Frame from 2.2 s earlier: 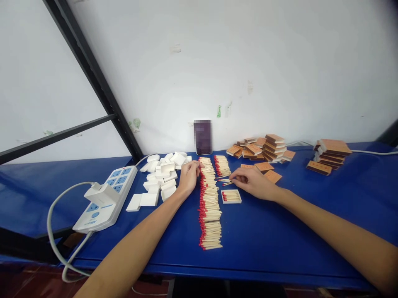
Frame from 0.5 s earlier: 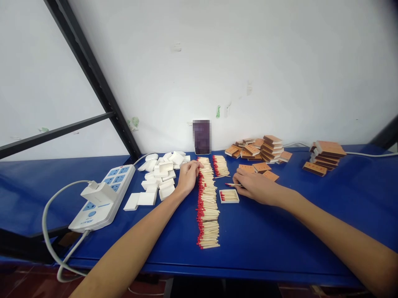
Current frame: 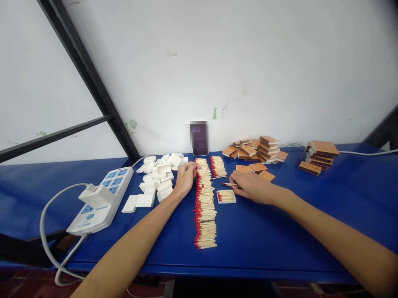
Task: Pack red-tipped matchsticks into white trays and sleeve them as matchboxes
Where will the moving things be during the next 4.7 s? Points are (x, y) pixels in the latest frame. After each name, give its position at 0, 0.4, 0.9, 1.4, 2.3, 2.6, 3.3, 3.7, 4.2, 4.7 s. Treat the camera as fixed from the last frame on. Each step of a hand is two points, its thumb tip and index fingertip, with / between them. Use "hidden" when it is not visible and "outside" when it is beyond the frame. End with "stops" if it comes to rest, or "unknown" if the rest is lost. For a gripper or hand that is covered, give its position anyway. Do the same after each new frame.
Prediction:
small bunch of red-tipped matchsticks: (229, 184) (230, 182) (222, 196) (224, 196) stops
right hand: (233, 186)/(236, 189) (232, 186)/(237, 188) (229, 197)/(231, 200) (229, 197)/(231, 200) (232, 196)/(230, 194) (231, 194)/(229, 193) (227, 196)/(223, 193) (224, 193)/(219, 189) (222, 195)/(217, 192) (225, 190)/(216, 190)

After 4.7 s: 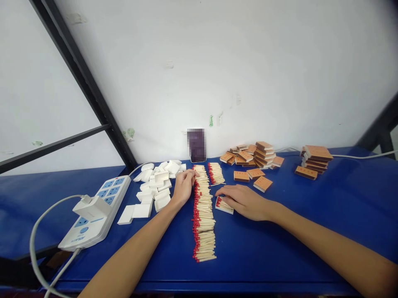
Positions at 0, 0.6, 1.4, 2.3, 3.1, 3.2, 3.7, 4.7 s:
orange matchbox sleeve: (241, 176) (241, 176) hidden (241, 205) (240, 204) (240, 204) (241, 203) (237, 204)
left hand: (193, 172)/(199, 177) (194, 172)/(199, 179) (195, 171)/(200, 178) (217, 191)/(215, 200) (200, 179)/(198, 189) stops
right hand: (223, 198)/(215, 198) (225, 212)/(225, 203) (236, 184)/(229, 179) (240, 214)/(223, 195) (237, 217)/(233, 201) (237, 216)/(228, 196) (241, 213)/(219, 197) (230, 203)/(235, 203)

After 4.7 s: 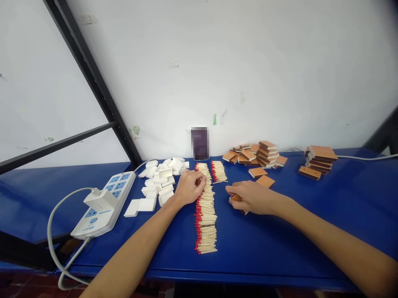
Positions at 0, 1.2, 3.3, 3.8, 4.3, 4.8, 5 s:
orange matchbox sleeve: (238, 201) (307, 167) (319, 169) stops
white matchbox tray: hidden hidden hidden (183, 166) (179, 165) (185, 163) (197, 164)
left hand: (205, 178)/(202, 187) (198, 170)/(196, 179) (201, 175)/(199, 181) (182, 168)/(184, 163) (178, 172)/(179, 170) (182, 163)/(182, 161) (192, 165)/(194, 162)
right hand: (232, 201)/(237, 201) (308, 172)/(301, 169) (301, 132)/(310, 132) (255, 178)/(251, 172) (247, 182)/(246, 181) (229, 185)/(229, 185) (226, 183)/(226, 184)

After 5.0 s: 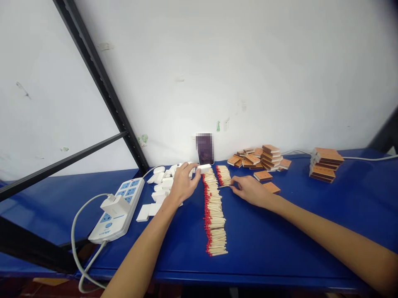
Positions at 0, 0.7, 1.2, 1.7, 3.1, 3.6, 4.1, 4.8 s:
white matchbox tray: (203, 169) (240, 211) stops
left hand: (200, 170)/(201, 168) (236, 218)/(238, 212) (209, 180)/(198, 189) (201, 174)/(195, 184) (203, 175)/(204, 179) unknown
right hand: (232, 187)/(232, 188) (229, 188)/(227, 189) (232, 189)/(227, 188) (231, 188)/(226, 186) (233, 187)/(229, 188) (233, 189)/(232, 192) stops

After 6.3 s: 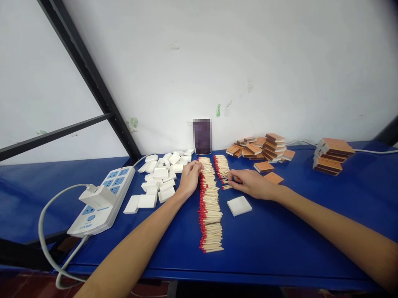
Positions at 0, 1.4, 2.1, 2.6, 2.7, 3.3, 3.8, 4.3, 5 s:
right hand: (230, 182)/(232, 184) (230, 182)/(224, 183) (231, 182)/(232, 185) (231, 181)/(232, 184) (231, 181)/(233, 184) (231, 183)/(230, 185) (229, 184)/(230, 187) (229, 184)/(230, 186) (229, 181)/(228, 184)

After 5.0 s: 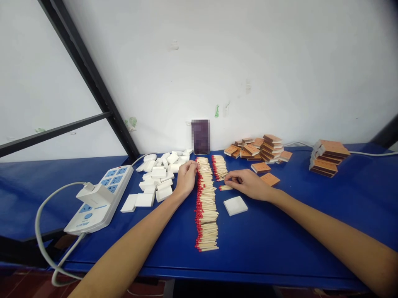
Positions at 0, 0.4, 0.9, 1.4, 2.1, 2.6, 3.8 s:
right hand: (226, 181)/(225, 184) (226, 180)/(221, 180) (229, 181)/(228, 185) (233, 182)/(230, 184) stops

